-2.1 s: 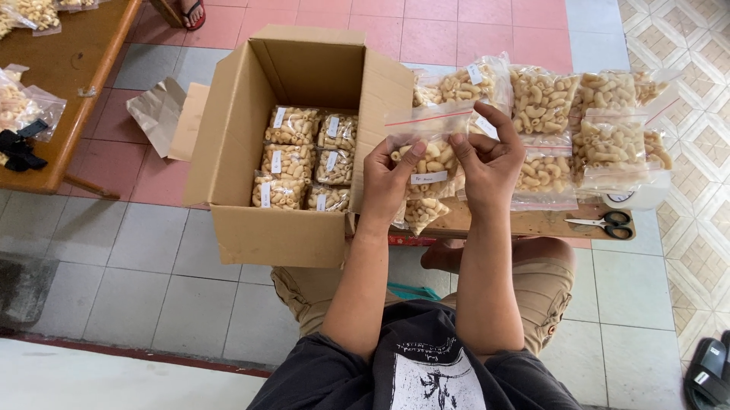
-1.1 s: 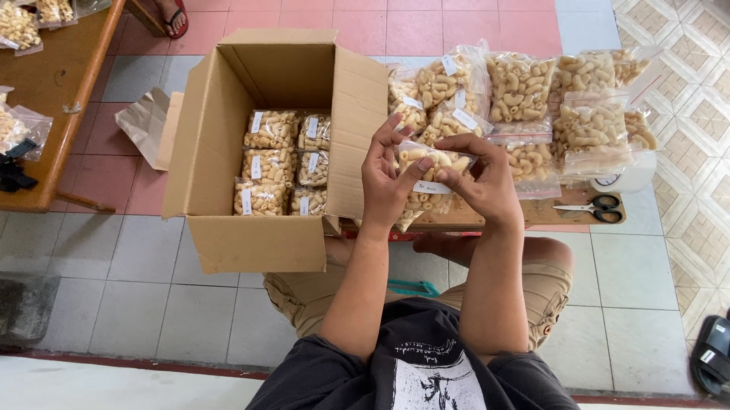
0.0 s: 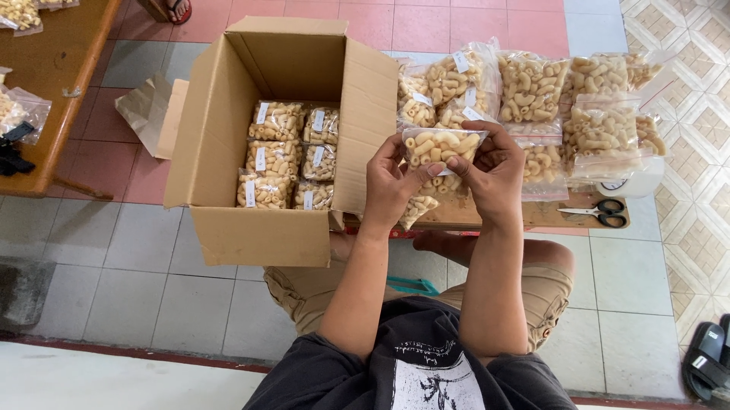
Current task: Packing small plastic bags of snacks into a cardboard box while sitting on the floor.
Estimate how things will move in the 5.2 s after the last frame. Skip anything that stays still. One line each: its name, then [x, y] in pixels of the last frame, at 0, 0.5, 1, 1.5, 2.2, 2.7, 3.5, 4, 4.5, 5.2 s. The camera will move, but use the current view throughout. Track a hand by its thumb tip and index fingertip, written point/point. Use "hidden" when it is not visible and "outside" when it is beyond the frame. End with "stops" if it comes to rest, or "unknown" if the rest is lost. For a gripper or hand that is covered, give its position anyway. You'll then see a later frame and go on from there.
labeled clear bag of macaroni snacks: [440, 157] [437, 157] [437, 156] [434, 153] [434, 153] [432, 151] [426, 151] [364, 138] [273, 131] [298, 179]
left hand: [444, 172]/[423, 137] [446, 170]/[426, 144] [444, 170]/[425, 141] [440, 167]/[421, 135] [437, 165]/[420, 143] [431, 163]/[416, 141] [424, 161]/[409, 137] [354, 165]/[328, 132] [213, 133]/[210, 111] [240, 173]/[253, 166]
right hand: [448, 164]/[467, 129] [470, 132]/[461, 130] [477, 129]/[460, 142] [466, 132]/[454, 137] [458, 139]/[453, 134] [454, 145]/[453, 127] [436, 157]/[442, 134] [369, 146]/[379, 110] [266, 133]/[262, 95] [295, 186]/[301, 172]

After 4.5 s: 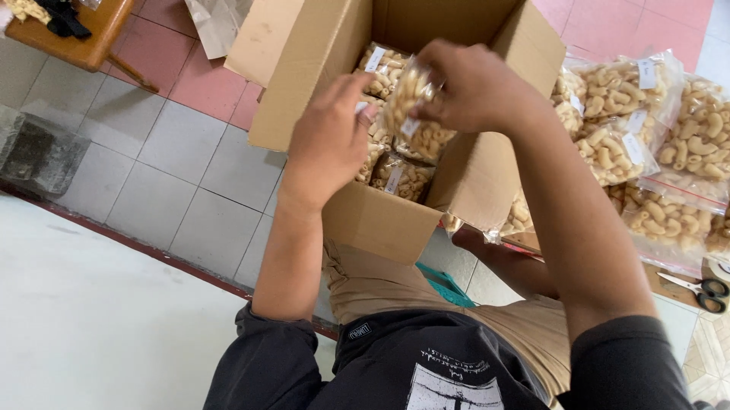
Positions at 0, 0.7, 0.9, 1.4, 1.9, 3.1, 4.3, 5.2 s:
labeled clear bag of macaroni snacks: [417, 114] [407, 168] [407, 170] [406, 170] [405, 182] stops
left hand: [368, 105]/[370, 75] [358, 149]/[366, 141] [359, 149]/[364, 148] [364, 154]/[365, 153] [361, 152]/[373, 124] [639, 258]/[643, 221] [644, 284]/[645, 263] [637, 281]/[636, 260]
right hand: [416, 119]/[425, 67] [402, 176]/[407, 158] [404, 174]/[409, 152] [409, 168]/[398, 152] [399, 147]/[400, 131] outside [549, 244]/[545, 237] [527, 234]/[532, 231]

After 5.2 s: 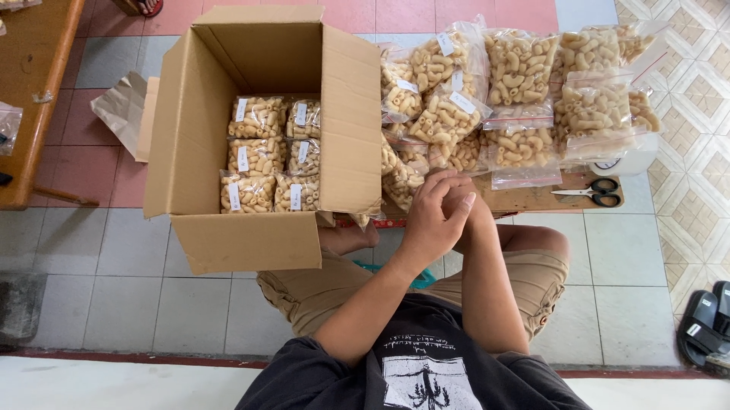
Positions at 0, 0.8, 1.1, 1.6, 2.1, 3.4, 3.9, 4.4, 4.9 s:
labeled clear bag of macaroni snacks: [401, 186] [434, 183] [455, 180] [440, 180] [447, 176] [448, 192] [448, 192] [457, 189] [462, 186]
left hand: [473, 201]/[470, 184] [444, 185]/[441, 174] [450, 187]/[435, 173] [424, 171]/[417, 170] [432, 182]/[421, 155] [448, 190]/[446, 185] [450, 186]/[449, 183] [461, 200]/[454, 176] [470, 197]/[433, 140]
right hand: [434, 200]/[437, 196] [440, 178]/[450, 168] [460, 172]/[470, 164] [456, 224]/[450, 195] [481, 166]/[487, 145] [461, 185]/[465, 179] [470, 192]/[465, 182] [468, 173]/[476, 168] [477, 180]/[477, 165]

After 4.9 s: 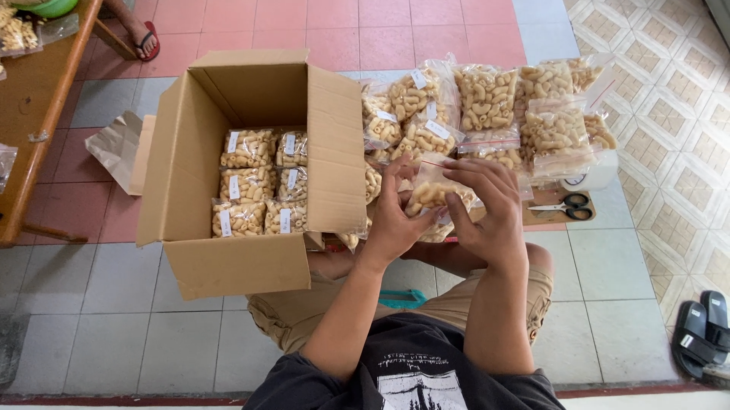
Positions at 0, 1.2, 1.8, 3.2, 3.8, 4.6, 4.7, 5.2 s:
labeled clear bag of macaroni snacks: [438, 198] [429, 190] [431, 183] [376, 177] [231, 141] [283, 174] [286, 176] [286, 181]
left hand: [443, 207]/[408, 156] [434, 202]/[406, 166] [437, 192]/[417, 169] [380, 208]/[353, 170] [206, 200]/[206, 159] [243, 208]/[251, 200] [244, 209]/[252, 205] [245, 212]/[251, 193]
right hand: [446, 190]/[445, 176] [449, 181]/[446, 165] [447, 178]/[474, 134] [385, 188]/[398, 132] [232, 142]/[208, 95] [274, 176]/[272, 158] [277, 178]/[277, 162] [278, 192]/[280, 168]

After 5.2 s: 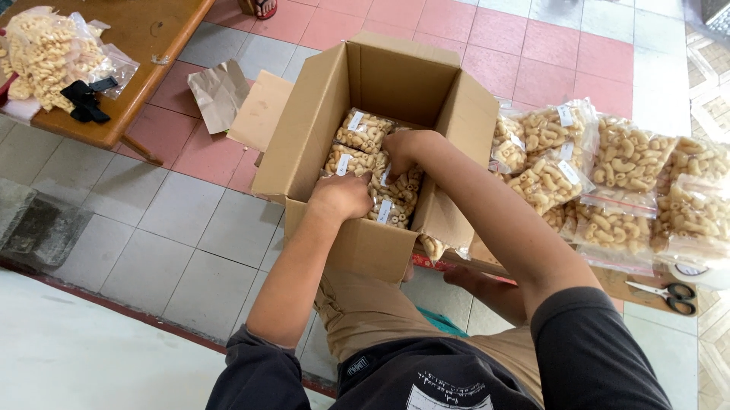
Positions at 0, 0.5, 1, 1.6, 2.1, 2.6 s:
labeled clear bag of macaroni snacks: [398, 177] [396, 188] [403, 185] [412, 182] stops
left hand: [364, 197]/[368, 179] [367, 193]/[366, 166] [496, 180]/[496, 138] [597, 260]/[593, 235] [622, 288]/[616, 267] [631, 291]/[627, 274]
right hand: [392, 186]/[396, 162] [391, 192]/[383, 170] [504, 185]/[503, 144] [620, 237]/[625, 225] [728, 268]/[725, 269] [696, 280]/outside

